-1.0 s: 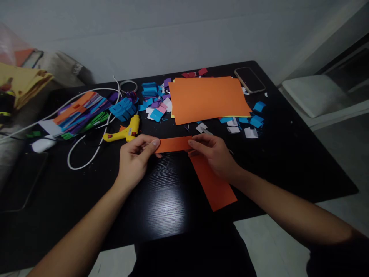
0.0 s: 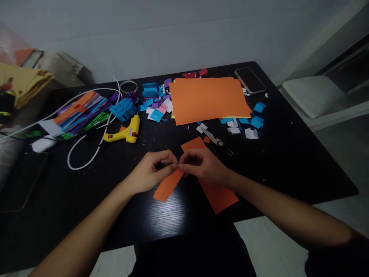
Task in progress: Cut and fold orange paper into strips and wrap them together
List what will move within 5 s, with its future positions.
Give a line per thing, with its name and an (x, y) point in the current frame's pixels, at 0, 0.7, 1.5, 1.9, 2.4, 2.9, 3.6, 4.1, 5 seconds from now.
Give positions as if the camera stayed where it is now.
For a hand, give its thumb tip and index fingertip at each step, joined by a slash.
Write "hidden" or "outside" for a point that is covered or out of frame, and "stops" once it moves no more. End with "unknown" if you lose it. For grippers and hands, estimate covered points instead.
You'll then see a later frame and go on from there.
narrow folded orange paper strip: (168, 184) (168, 182) (167, 182) (156, 169) (180, 177) (182, 186) (185, 178) (183, 175) (180, 174)
left hand: (177, 164)/(175, 169) (179, 165)/(177, 169) (179, 165)/(177, 169) (167, 151)/(164, 156) (178, 159)/(177, 162) (177, 166)/(176, 168) (158, 140)/(152, 171) (158, 143)/(150, 168) (172, 156)/(170, 148)
right hand: (177, 168)/(180, 168) (178, 167)/(181, 166) (178, 168)/(182, 167) (181, 163)/(184, 163) (179, 161)/(182, 162) (179, 167)/(180, 167) (182, 159)/(184, 160) (180, 156)/(184, 156) (178, 157)/(182, 154)

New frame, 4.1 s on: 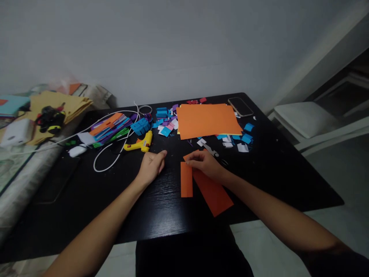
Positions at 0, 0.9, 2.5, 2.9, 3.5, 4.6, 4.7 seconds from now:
left hand: (168, 152)/(159, 172) (178, 163)/(176, 157) (75, 172)/(53, 174) unknown

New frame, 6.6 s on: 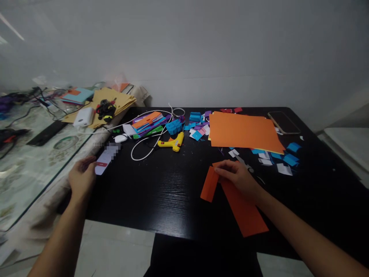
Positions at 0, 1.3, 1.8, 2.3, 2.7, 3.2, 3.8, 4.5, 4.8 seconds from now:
narrow folded orange paper strip: (209, 185) (210, 187) (209, 193) (210, 191) (212, 187) (211, 185) (213, 180) stops
left hand: (97, 163)/(96, 159) (209, 165)/(208, 168) (209, 174)/(209, 176) (208, 173)/(207, 175) (209, 170)/(207, 173) (208, 167)/(204, 172) stops
right hand: (213, 169)/(215, 171) (213, 172)/(214, 174) (210, 174)/(212, 177) (212, 171)/(215, 176) (213, 169)/(214, 174) (214, 169)/(214, 172) (213, 172)/(213, 169) (218, 169)/(216, 158) (217, 170)/(215, 161)

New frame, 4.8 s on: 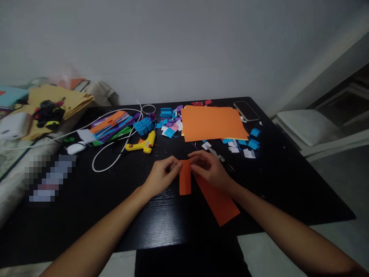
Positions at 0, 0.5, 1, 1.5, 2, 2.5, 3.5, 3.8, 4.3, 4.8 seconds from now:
small purple paper piece: hidden hidden hidden hidden (176, 153) (178, 159) (183, 162) (183, 164) (185, 166) (179, 160)
left hand: (182, 164)/(180, 170) (179, 161)/(180, 168) (166, 137)/(167, 137) (170, 125)/(173, 123) (178, 153)/(175, 153) (178, 158)/(177, 159) (184, 161)/(178, 158) (185, 164)/(178, 161) (187, 167)/(178, 162) (180, 155)/(172, 158)

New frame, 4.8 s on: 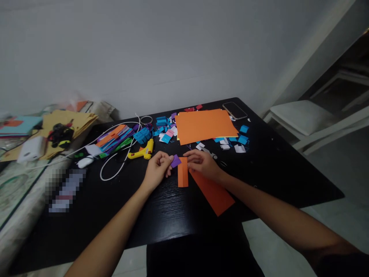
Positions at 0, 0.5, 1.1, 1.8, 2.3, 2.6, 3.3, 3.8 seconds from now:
small purple paper piece: (175, 162) (170, 150) stops
left hand: (175, 157)/(169, 161) (172, 157)/(168, 150) (180, 165)/(179, 158) (180, 166)/(179, 158) stops

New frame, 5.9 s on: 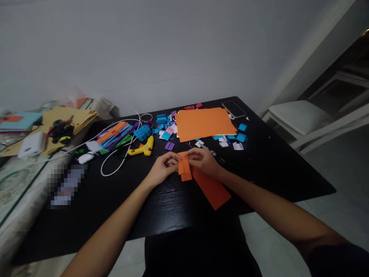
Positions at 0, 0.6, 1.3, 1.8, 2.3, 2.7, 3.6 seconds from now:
left hand: (183, 167)/(181, 160) (183, 161)/(180, 162) (183, 160)/(177, 163) (184, 161)/(180, 160) (184, 161)/(180, 162) (183, 159)/(179, 160) (183, 163)/(179, 159)

